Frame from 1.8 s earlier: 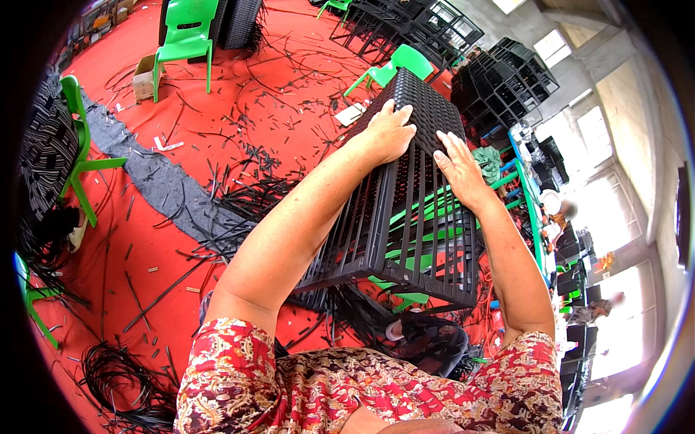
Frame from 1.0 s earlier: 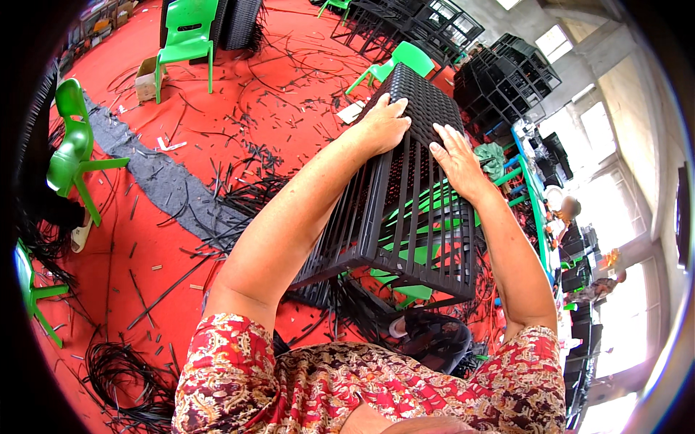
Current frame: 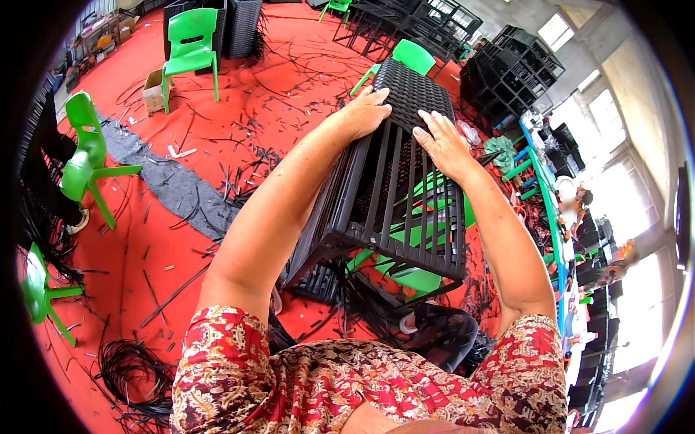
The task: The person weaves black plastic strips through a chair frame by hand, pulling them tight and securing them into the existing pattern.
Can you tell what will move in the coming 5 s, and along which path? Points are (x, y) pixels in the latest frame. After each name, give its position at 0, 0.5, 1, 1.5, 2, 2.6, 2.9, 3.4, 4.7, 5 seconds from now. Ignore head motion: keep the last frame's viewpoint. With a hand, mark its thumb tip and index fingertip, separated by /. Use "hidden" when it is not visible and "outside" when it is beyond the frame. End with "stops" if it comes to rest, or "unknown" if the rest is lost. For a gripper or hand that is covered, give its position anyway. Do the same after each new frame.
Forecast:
partly woven black chair frame: (389, 179) (387, 178) (389, 179) (392, 178) (392, 180) (391, 179) (390, 179) (390, 180) (370, 167) (376, 168)
left hand: (386, 119)/(383, 113) (386, 118)/(384, 113) (390, 118)/(388, 113) (392, 119)/(391, 116) (393, 119)/(388, 117) (390, 118)/(389, 114) (390, 117)/(391, 114) (390, 117)/(390, 114) (365, 102)/(364, 82) (365, 100)/(362, 84)

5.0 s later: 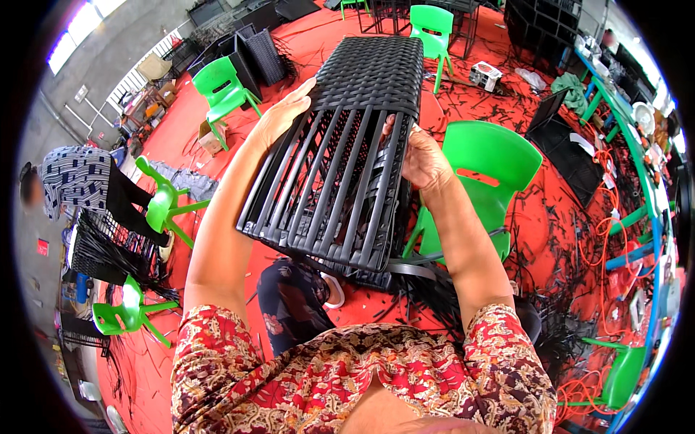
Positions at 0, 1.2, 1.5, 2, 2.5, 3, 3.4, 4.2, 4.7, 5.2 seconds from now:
partly woven black chair frame: (343, 155) (339, 166) (358, 168) (358, 172) (355, 174) (339, 182) (350, 180) (352, 181) (358, 176) (347, 182)
long black plastic strip: hidden (450, 179) (447, 155) (522, 184) (557, 262) (516, 211) (440, 127) (379, 100) (499, 95) (475, 143)
left hand: (308, 98)/(312, 82) (324, 86)/(321, 61) (394, 107)/(399, 91) (386, 105)/(394, 90) (385, 98)/(394, 86) (356, 60)/(388, 83) (382, 120)/(403, 97) (366, 77)/(400, 85) (389, 118)/(407, 93) (369, 111)/(376, 110)
right hand: (404, 127)/(392, 121) (401, 113)/(416, 133) (407, 117)/(414, 135) (636, 294)/(638, 287) (627, 339)/(625, 333) (612, 126)/(610, 87) (499, 140)/(486, 112) (393, 82)/(386, 59) (485, 66)/(465, 74) (501, 147)/(503, 163)

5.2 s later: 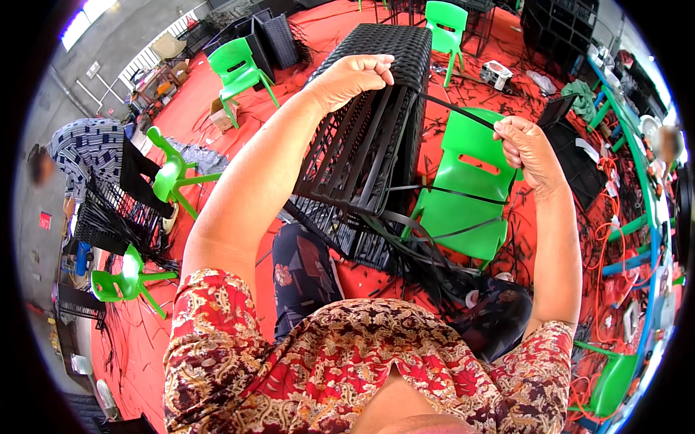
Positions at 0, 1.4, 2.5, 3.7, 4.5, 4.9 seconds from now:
partly woven black chair frame: (362, 139) (359, 140) (377, 134) (372, 138) stops
long black plastic strip: (478, 118) (453, 127) (423, 89) (491, 119) (508, 135) (507, 139)
left hand: (385, 85)/(391, 85) (389, 73)/(395, 72) (402, 91)/(406, 88) (394, 102)/(395, 95) stops
right hand: (501, 124)/(502, 139) (441, 89)/(438, 84) (415, 84)/(425, 88) (463, 96)/(475, 107) (484, 90)/(499, 105) (460, 83)/(476, 95)

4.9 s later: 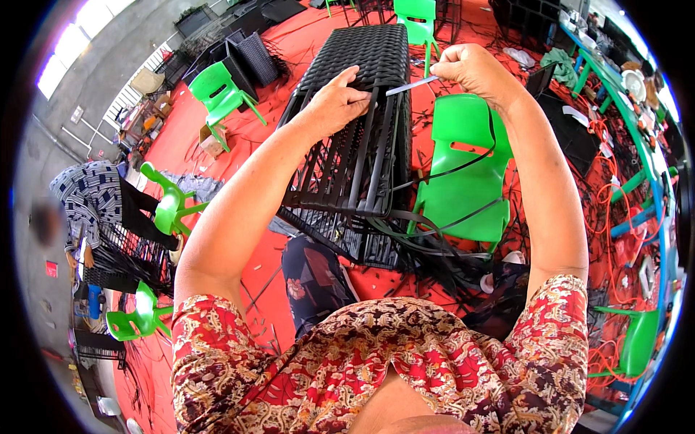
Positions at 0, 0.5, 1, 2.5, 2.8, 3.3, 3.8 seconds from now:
long black plastic strip: (490, 117) (486, 132) (452, 145) (457, 118) (436, 101) (409, 95) (408, 95)
left hand: (367, 102)/(371, 94) (361, 104)/(365, 94) (351, 104)/(354, 95) (364, 101)/(366, 91) (368, 100)/(370, 92) (348, 79)/(351, 76) (329, 69)/(335, 71)
right hand: (432, 70)/(450, 79) (478, 94)/(474, 105) (458, 134)/(452, 144) (415, 86)/(428, 89) (406, 89)/(420, 95) (415, 96)/(417, 99) (416, 99)/(417, 99)

